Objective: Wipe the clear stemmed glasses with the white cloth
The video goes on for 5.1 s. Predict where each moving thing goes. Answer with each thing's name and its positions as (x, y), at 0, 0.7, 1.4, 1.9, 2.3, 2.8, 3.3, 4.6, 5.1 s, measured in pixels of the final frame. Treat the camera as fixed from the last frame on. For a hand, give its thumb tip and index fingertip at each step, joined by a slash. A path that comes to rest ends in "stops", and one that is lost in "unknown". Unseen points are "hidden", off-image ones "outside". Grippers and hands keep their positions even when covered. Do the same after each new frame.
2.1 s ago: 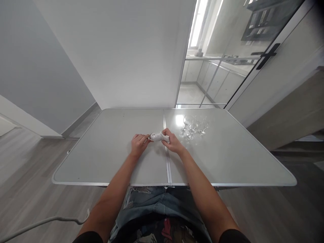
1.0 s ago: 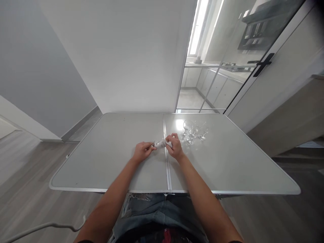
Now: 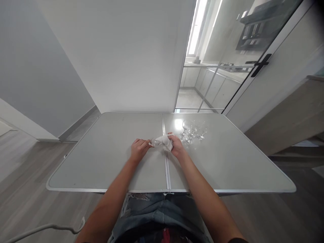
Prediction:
white cloth: (165, 142) (159, 142) (163, 139) (161, 133) (159, 132) (157, 139) (157, 136) (154, 143) (157, 139)
clear stemmed glass: (157, 142) (160, 146) (154, 140) (155, 138) (153, 136) (159, 145) (159, 145) (156, 148) (158, 145)
left hand: (152, 145)/(151, 143) (157, 148)/(153, 156) (152, 141)/(148, 148) (152, 142)/(148, 148) (151, 141)/(147, 148) (157, 150)/(152, 153) (157, 148)/(152, 152) (154, 150)/(151, 152) (154, 148)/(151, 150)
right hand: (168, 138)/(170, 136) (166, 136)/(163, 137) (169, 137)/(167, 128) (167, 134)/(168, 135) (166, 135)/(167, 140) (166, 139)/(167, 143) (167, 133)/(169, 139) (155, 143)/(154, 144) (164, 134)/(162, 138)

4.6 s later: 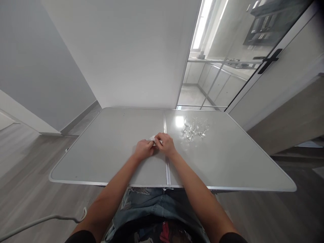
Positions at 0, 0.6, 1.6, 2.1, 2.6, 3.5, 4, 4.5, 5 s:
white cloth: (154, 139) (158, 135) (154, 130) (155, 139) (160, 137) (155, 134) (153, 136) (153, 141) (153, 139)
clear stemmed glass: (156, 144) (159, 141) (151, 134) (157, 143) (159, 142) (152, 133) (151, 136) (151, 135) (148, 135)
left hand: (155, 146)/(152, 148) (155, 144)/(152, 146) (150, 140)/(149, 144) (156, 146)/(153, 148) (157, 145)/(154, 147) (152, 137)/(151, 144) (152, 143)/(153, 145) (148, 134)/(144, 128) (149, 135)/(147, 129)
right hand: (156, 139)/(155, 141) (165, 131)/(163, 134) (154, 141)/(147, 135) (159, 136)/(155, 138) (166, 128)/(162, 136) (156, 136)/(153, 129) (153, 140)/(153, 137) (154, 138)/(153, 141) (151, 142)/(153, 139)

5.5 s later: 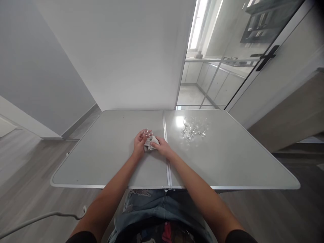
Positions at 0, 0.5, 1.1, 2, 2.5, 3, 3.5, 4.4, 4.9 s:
white cloth: (151, 144) (153, 147) (152, 146) (152, 145) (153, 147) (152, 147) (156, 141) (158, 137) (156, 139)
clear stemmed glass: (148, 136) (149, 137) (150, 136) (149, 136) (149, 136) (148, 136) (149, 137) (146, 133) (142, 139)

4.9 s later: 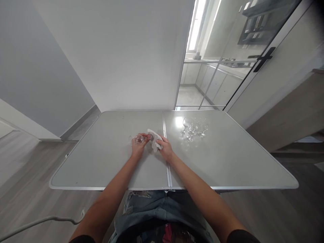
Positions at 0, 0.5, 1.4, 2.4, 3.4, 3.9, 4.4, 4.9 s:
white cloth: (155, 140) (156, 138) (154, 140) (153, 147) (159, 142) (206, 144) (198, 145) (206, 146)
clear stemmed glass: (142, 140) (141, 139) (142, 139) (137, 136) (156, 135) (210, 136) (202, 134) (197, 135)
left hand: (151, 139)/(148, 137) (150, 137)/(147, 135) (151, 138)/(148, 136) (146, 135)/(143, 134) (155, 143)/(155, 136) (151, 153)/(156, 157) (151, 154)/(156, 158) (155, 147)/(159, 146)
right hand: (157, 140)/(154, 135) (156, 143)/(153, 134) (154, 144)/(150, 136) (156, 147)/(153, 146) (160, 140)/(159, 141) (208, 138)/(207, 139) (201, 138)/(201, 138) (202, 142)/(202, 141)

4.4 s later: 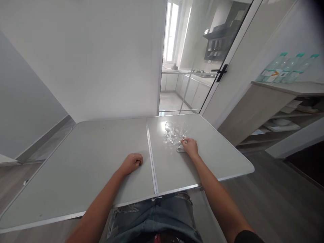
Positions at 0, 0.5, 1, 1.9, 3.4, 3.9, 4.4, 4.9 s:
white cloth: (181, 148) (187, 148) (143, 149) (142, 151) (141, 155) (143, 160) (141, 162) (177, 165)
left hand: (136, 163)/(141, 166) (140, 155)/(143, 154) (139, 149)/(139, 149) (131, 150)/(132, 147) (137, 149)/(139, 149) (140, 153)/(140, 151) (135, 152)/(137, 149) (139, 150)/(140, 149)
right hand: (182, 141)/(182, 140) (183, 144)/(183, 144) (144, 146)/(142, 142) (153, 145)/(151, 142) (145, 152)/(146, 152) (144, 151)/(144, 147) (141, 176)/(135, 161) (178, 151)/(174, 156)

